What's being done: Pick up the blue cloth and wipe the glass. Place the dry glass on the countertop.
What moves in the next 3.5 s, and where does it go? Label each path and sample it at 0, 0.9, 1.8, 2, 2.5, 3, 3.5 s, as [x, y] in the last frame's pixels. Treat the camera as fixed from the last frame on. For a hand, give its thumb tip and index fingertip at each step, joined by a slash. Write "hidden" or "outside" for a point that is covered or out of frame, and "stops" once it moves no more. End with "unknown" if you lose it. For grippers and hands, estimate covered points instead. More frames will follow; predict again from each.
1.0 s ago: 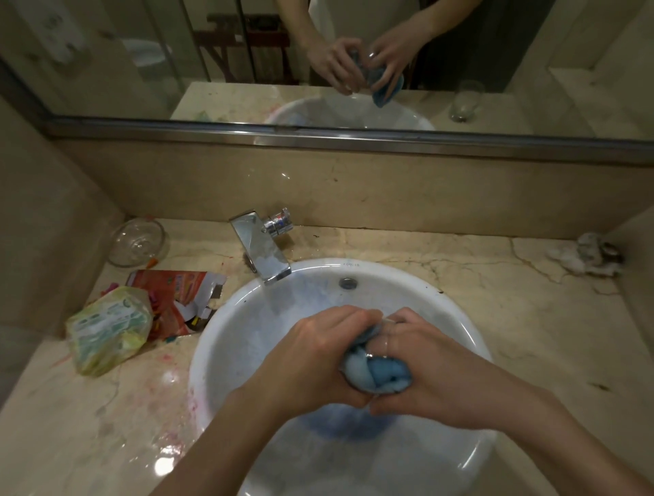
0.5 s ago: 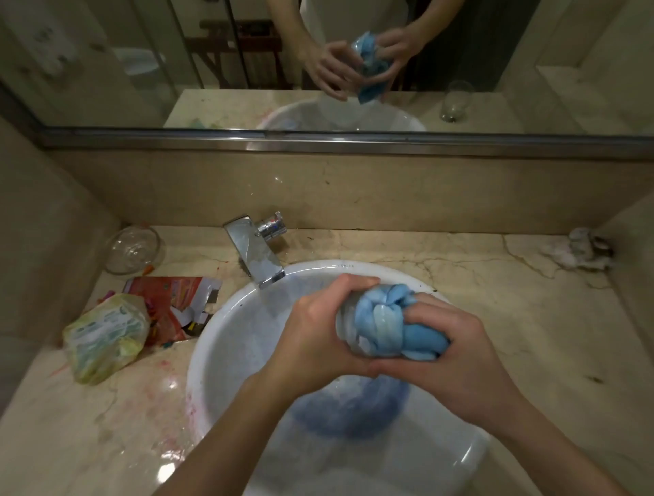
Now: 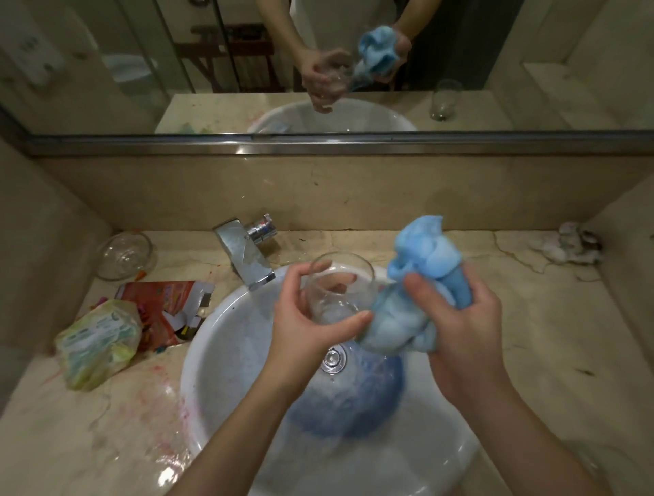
clear drinking glass: [338, 292] [376, 289] outside outside outside outside outside
blue cloth: [419, 286] [473, 317] [484, 311] stops
left hand: [375, 329]/[335, 272] [398, 321]/[364, 254] outside outside outside outside outside
right hand: [391, 281]/[411, 265] [464, 319]/[483, 304] outside outside outside outside outside

